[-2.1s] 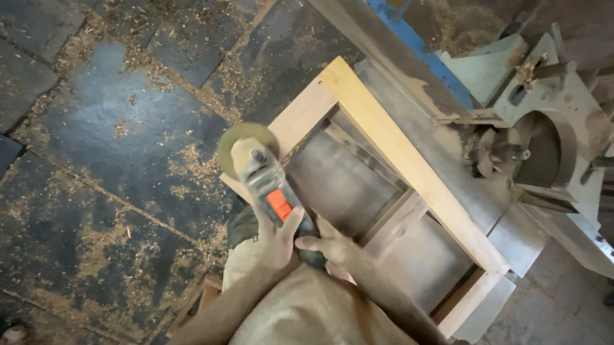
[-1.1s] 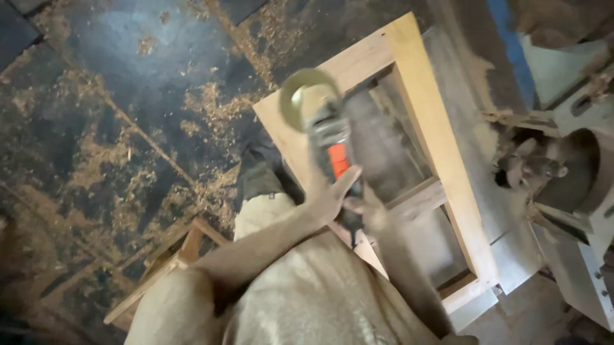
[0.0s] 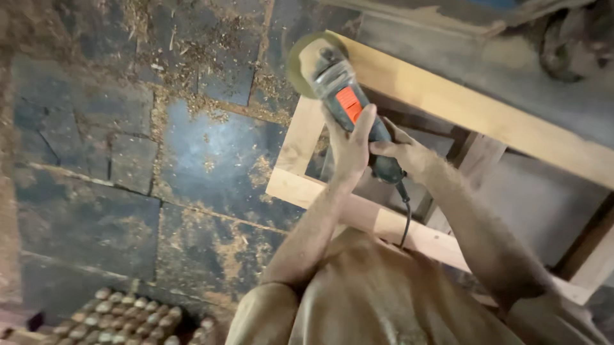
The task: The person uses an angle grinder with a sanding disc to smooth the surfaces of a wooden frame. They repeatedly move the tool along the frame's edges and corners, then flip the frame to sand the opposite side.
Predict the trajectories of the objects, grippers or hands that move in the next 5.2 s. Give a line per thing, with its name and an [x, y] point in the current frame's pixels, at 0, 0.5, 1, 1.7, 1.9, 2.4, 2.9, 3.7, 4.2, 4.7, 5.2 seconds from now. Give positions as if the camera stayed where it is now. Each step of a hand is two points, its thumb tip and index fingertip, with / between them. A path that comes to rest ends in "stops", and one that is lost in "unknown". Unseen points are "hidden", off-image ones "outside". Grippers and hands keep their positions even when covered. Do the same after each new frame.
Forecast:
angle grinder with orange switch and sanding disc: [343, 99] [309, 116] [293, 152] [310, 82] [306, 84] [301, 97] [299, 107] [281, 154] [314, 102] [323, 86] [319, 106]
left hand: [369, 108]/[327, 96] [331, 123]/[299, 115] [314, 164]/[292, 151] [326, 93]/[323, 87] [321, 94]/[312, 86] [318, 103]/[309, 97] [317, 112]/[306, 103] [298, 162]/[295, 152] [333, 116]/[321, 101] [345, 95]/[322, 83] [340, 112]/[324, 103]
right hand: [372, 146]/[371, 116] [340, 158]/[332, 135] [328, 194]/[324, 162] [340, 122]/[331, 94] [335, 124]/[325, 102] [333, 133]/[321, 115] [332, 142]/[320, 122] [322, 187]/[311, 157] [344, 147]/[334, 117] [355, 126]/[343, 104] [354, 143]/[342, 122]

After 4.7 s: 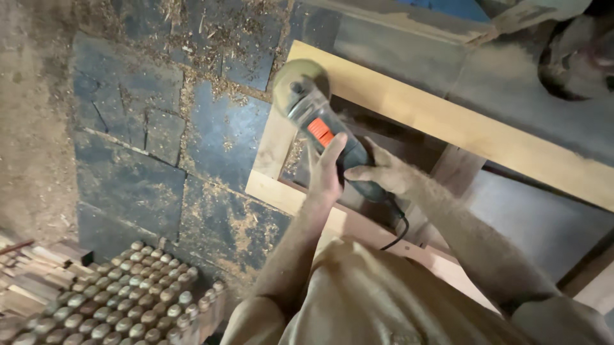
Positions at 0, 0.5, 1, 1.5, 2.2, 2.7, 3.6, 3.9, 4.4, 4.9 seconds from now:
angle grinder with orange switch and sanding disc: [320, 125] [313, 147] [309, 175] [298, 209] [344, 104] [316, 131] [339, 82] [342, 74] [290, 170] [407, 123]
left hand: [340, 140]/[321, 119] [332, 159]/[321, 142] [329, 185]/[336, 178] [316, 222]/[313, 201] [366, 118]/[355, 104] [337, 145]/[327, 131] [362, 96]/[348, 79] [366, 86]/[353, 77] [310, 183]/[298, 164] [418, 146]/[409, 129]
right hand: [347, 175]/[344, 140] [343, 193]/[342, 158] [344, 217]/[343, 178] [334, 247]/[329, 205] [368, 158]/[368, 118] [347, 181]/[340, 146] [363, 133]/[368, 96] [371, 127]/[370, 92] [331, 207]/[325, 172] [413, 188]/[418, 150]

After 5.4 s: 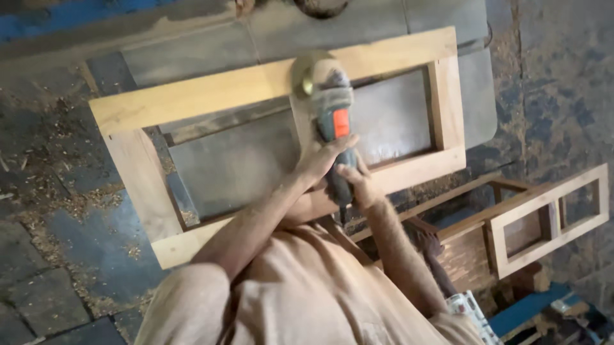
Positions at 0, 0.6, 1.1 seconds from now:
angle grinder with orange switch and sanding disc: [332, 119] [347, 217] [377, 300]
left hand: [349, 138]/[333, 123] [366, 243]/[350, 215] [386, 341]/[375, 294]
right hand: [339, 171]/[337, 153] [350, 265]/[348, 235] [362, 335]/[366, 299]

